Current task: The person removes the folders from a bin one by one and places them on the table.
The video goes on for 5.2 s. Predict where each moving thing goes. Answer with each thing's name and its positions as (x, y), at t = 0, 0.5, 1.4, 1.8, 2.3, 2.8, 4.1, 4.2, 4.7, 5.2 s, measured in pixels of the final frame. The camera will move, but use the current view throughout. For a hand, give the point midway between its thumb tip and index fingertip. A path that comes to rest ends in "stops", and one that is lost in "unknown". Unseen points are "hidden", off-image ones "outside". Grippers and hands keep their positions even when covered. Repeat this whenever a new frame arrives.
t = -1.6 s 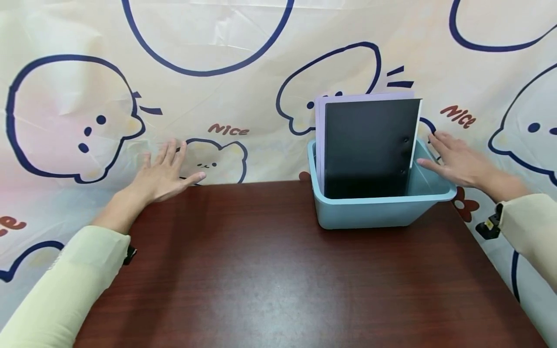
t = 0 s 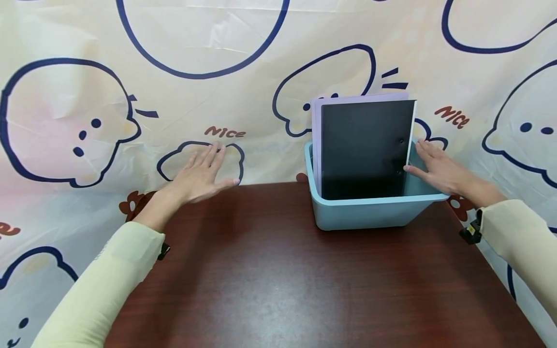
left hand: (225, 164) (237, 163) (263, 153) (276, 148) (293, 140) (307, 132) (328, 117) (329, 116) (333, 116) (336, 116)

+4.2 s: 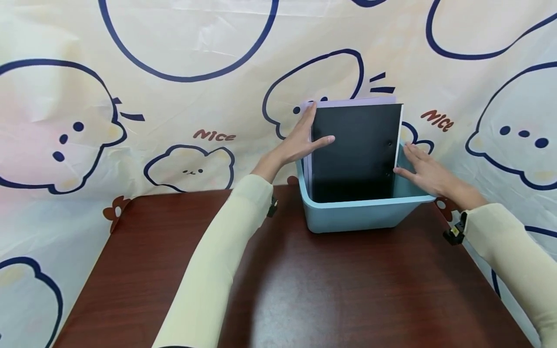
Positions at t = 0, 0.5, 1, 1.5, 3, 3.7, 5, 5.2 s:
left hand: (319, 119) (323, 119) (326, 119) (326, 123) (329, 142) (333, 146) (329, 138) (326, 131)

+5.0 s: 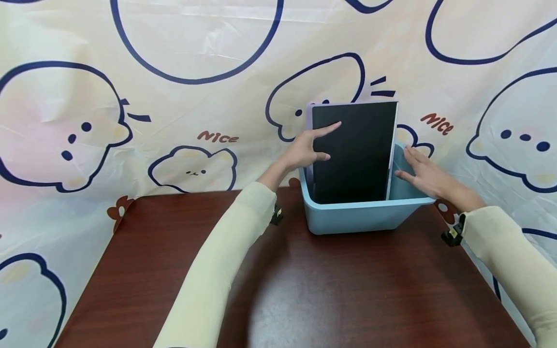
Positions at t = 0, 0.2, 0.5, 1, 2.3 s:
black folder: (352, 156) (351, 150) (350, 138) (344, 130) (321, 115)
left hand: (330, 140) (327, 133) (322, 123) (314, 111) (278, 90)

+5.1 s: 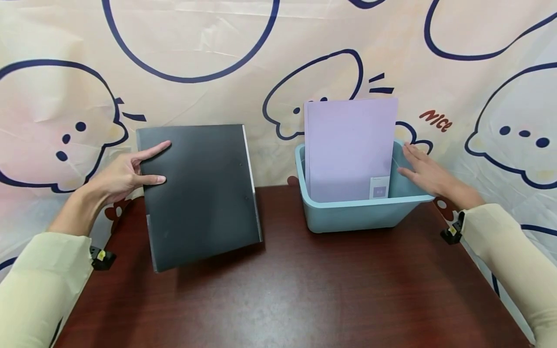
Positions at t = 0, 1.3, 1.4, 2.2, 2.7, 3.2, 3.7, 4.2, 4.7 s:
black folder: (201, 194) (171, 225) (169, 226) (161, 235) (154, 237) (148, 237) (147, 238) (157, 244) (157, 244)
left hand: (161, 162) (139, 190) (137, 191) (138, 204) (134, 205) (130, 204) (124, 203) (120, 204) (137, 195)

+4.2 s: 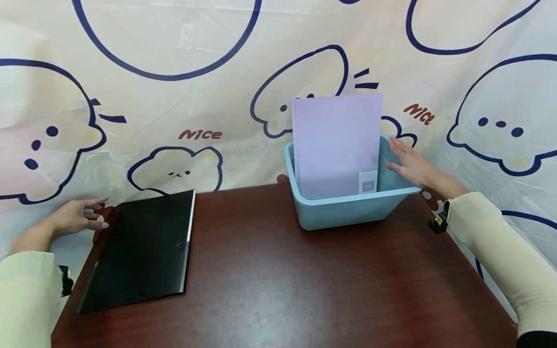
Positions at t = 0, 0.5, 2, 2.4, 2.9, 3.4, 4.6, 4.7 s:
left hand: (101, 211) (120, 201) (164, 177) (175, 173) (188, 167) (203, 162) (250, 149) (253, 148)

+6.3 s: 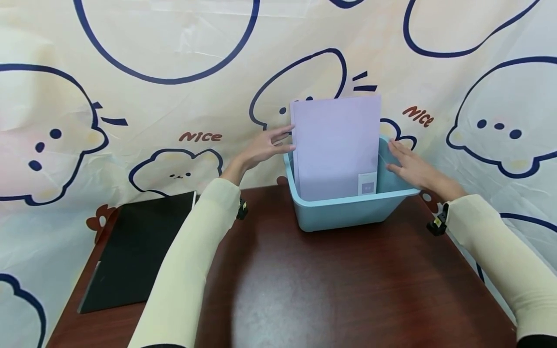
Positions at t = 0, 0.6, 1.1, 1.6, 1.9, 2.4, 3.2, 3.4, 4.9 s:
lavender folder: (336, 150) (336, 150) (338, 151) (337, 155) (337, 155) (335, 155) (328, 148) (325, 143) (313, 113)
left hand: (288, 136) (296, 131) (310, 138) (311, 143) (311, 142) (309, 142) (302, 135) (299, 131) (272, 98)

